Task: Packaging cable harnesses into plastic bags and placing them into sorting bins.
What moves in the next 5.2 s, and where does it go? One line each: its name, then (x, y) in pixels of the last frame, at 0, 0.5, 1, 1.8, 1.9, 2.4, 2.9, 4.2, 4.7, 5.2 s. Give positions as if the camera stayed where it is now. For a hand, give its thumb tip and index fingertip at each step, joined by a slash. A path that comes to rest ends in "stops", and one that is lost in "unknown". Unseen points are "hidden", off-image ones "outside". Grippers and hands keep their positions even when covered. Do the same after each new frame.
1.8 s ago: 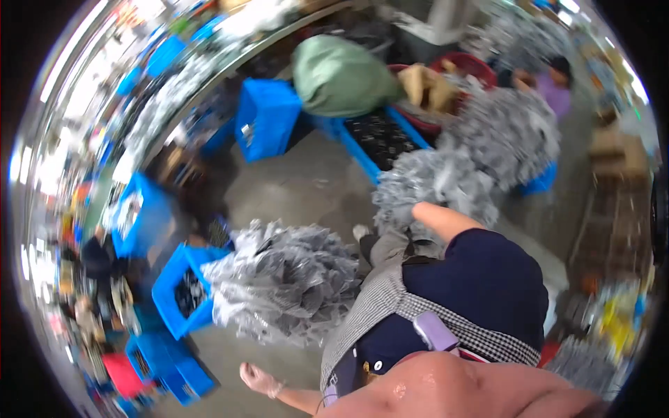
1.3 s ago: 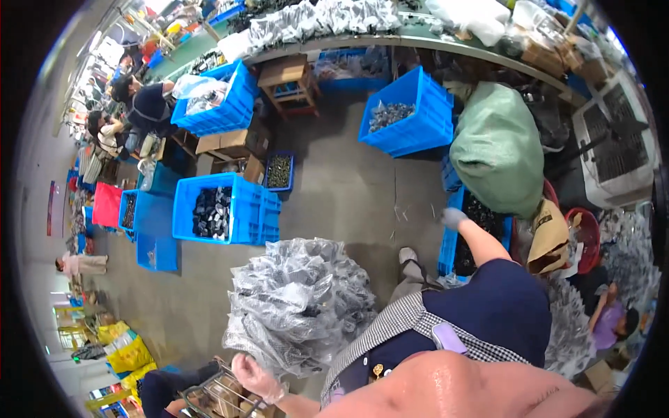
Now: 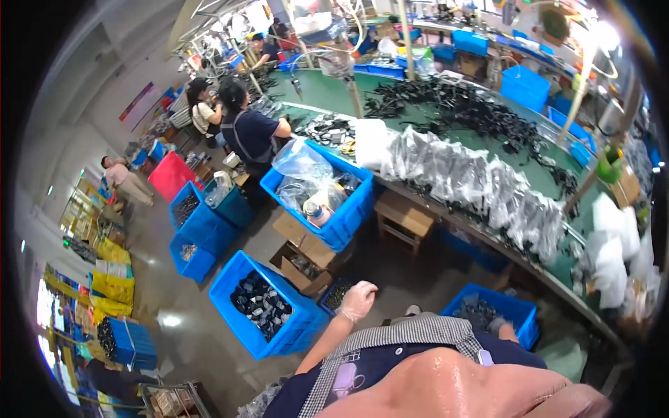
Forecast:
left hand: (373, 294)/(376, 291) (349, 247)/(349, 244) (362, 216)/(361, 215) (373, 211)/(373, 212) (374, 199)/(374, 201) (417, 160)/(405, 144) (419, 175)/(408, 163) (416, 168)/(405, 154) (431, 153)/(431, 147) (428, 150)/(429, 143)
right hand: (488, 321)/(487, 322) (456, 208)/(455, 205) (471, 169)/(470, 165) (515, 107)/(514, 106) (517, 107)/(519, 104) (498, 138)/(500, 137) (469, 166)/(472, 166) (462, 161)/(466, 163) stops

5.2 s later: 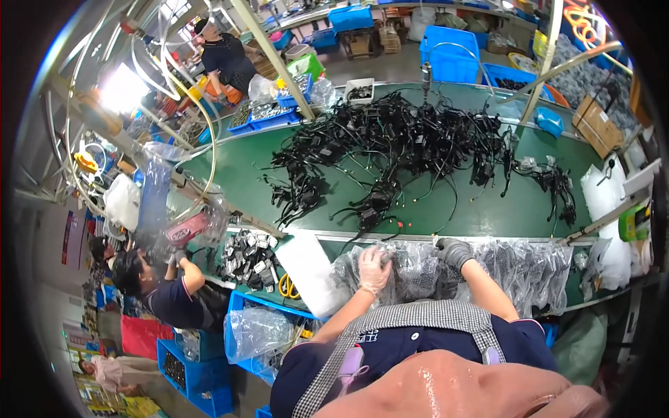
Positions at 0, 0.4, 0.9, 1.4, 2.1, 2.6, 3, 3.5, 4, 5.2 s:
large blue plastic crate: (451, 54) (451, 54) (451, 54) (451, 54) (451, 54) (466, 93) (497, 107) (527, 221) (550, 307) outside
left hand: (389, 263)/(386, 252) (366, 269)/(359, 267) (362, 262)/(363, 264) (364, 266)/(363, 267) (367, 262)/(365, 268) (365, 263)/(362, 269) (354, 276)/(351, 272) (366, 314)/(363, 304) (408, 405)/(404, 402) outside
right hand: (434, 254)/(441, 246) (435, 253)/(441, 246) (436, 252)/(441, 244) (436, 253)/(440, 246) (473, 97)/(479, 95) (496, 73)/(496, 79) (545, 75)/(541, 72) (611, 166)/(604, 157) (607, 258)/(603, 246) outside

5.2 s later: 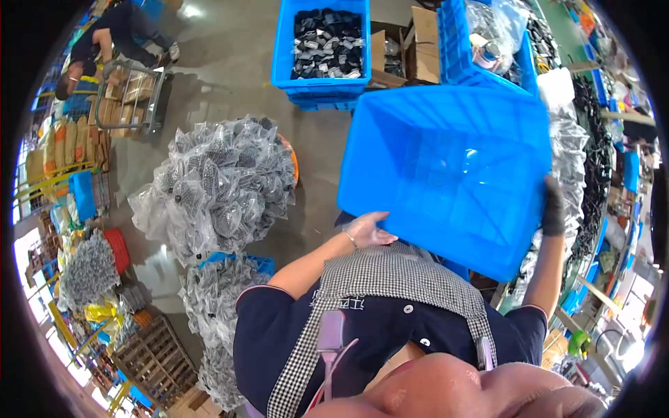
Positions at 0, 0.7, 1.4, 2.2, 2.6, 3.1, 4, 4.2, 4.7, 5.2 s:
large blue plastic crate: (447, 176) (363, 172) (345, 198) stops
bunch of bubble-bagged cable harnesses: (568, 152) (568, 152) (568, 152) (568, 152) (568, 152) (563, 157) (559, 161) stops
left hand: (387, 212)/(392, 216) (334, 274)/(327, 272) (387, 293)/(376, 294) (359, 170)/(356, 172) (526, 133)/(525, 127) (539, 140)/(536, 136) stops
right hand: (549, 183)/(542, 175) (359, 158)/(367, 149) (354, 168)/(357, 157) (507, 192)/(510, 187) (522, 203)/(521, 201) (545, 197)/(543, 201) (538, 171)/(534, 192) (540, 173)/(536, 191) (541, 180)/(542, 203) (539, 199)/(534, 211)

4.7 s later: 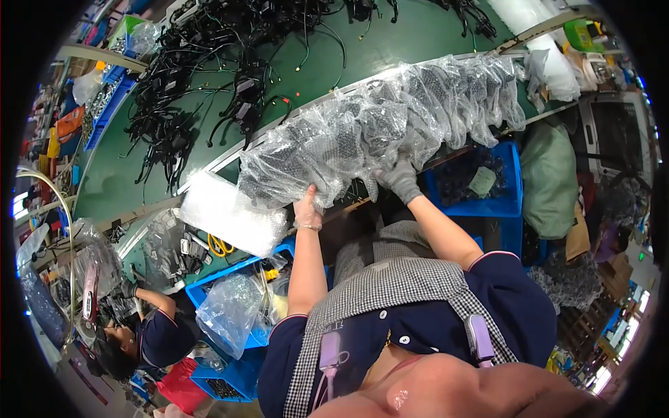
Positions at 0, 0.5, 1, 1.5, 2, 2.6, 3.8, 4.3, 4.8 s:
bunch of bubble-bagged cable harnesses: (322, 148) (324, 147) (319, 148) (314, 143) (300, 104) (368, 198) (427, 268) stops
empty bubble wrap bag: hidden hidden hidden hidden (255, 197) (343, 290) (458, 257) (455, 235) (446, 294)
left hand: (315, 185)/(308, 178) (317, 185)/(306, 178) (317, 184)/(316, 177) (321, 178)/(327, 167) (329, 125)/(325, 121) (429, 192)/(411, 180) (438, 259)/(435, 254) (452, 229)/(459, 226) (450, 275)/(446, 280)
right hand: (377, 169)/(402, 143) (398, 151)/(413, 142) (363, 169)/(372, 152) (355, 163)/(355, 150) (350, 114)/(344, 114) (442, 179)/(426, 172) (418, 256)/(416, 258) (411, 255)/(407, 256) (442, 281)/(438, 276)

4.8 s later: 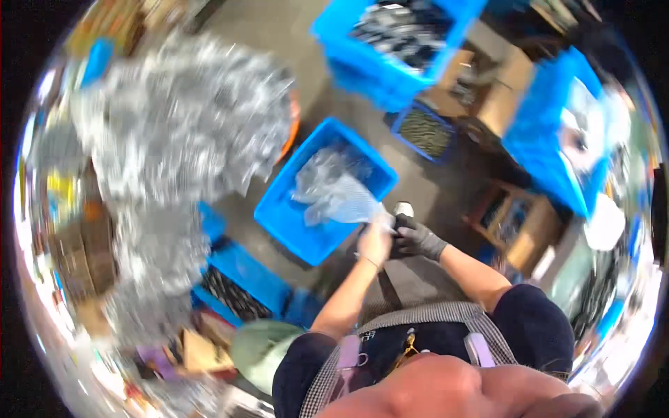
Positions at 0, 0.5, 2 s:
empty bubble wrap bag: (350, 204) (559, 267) hidden
left hand: (379, 238)/(375, 226) (560, 261)/(556, 244) (525, 316)/(522, 305)
right hand: (399, 231)/(396, 224) (549, 292)/(540, 281) (493, 379)/(488, 378)

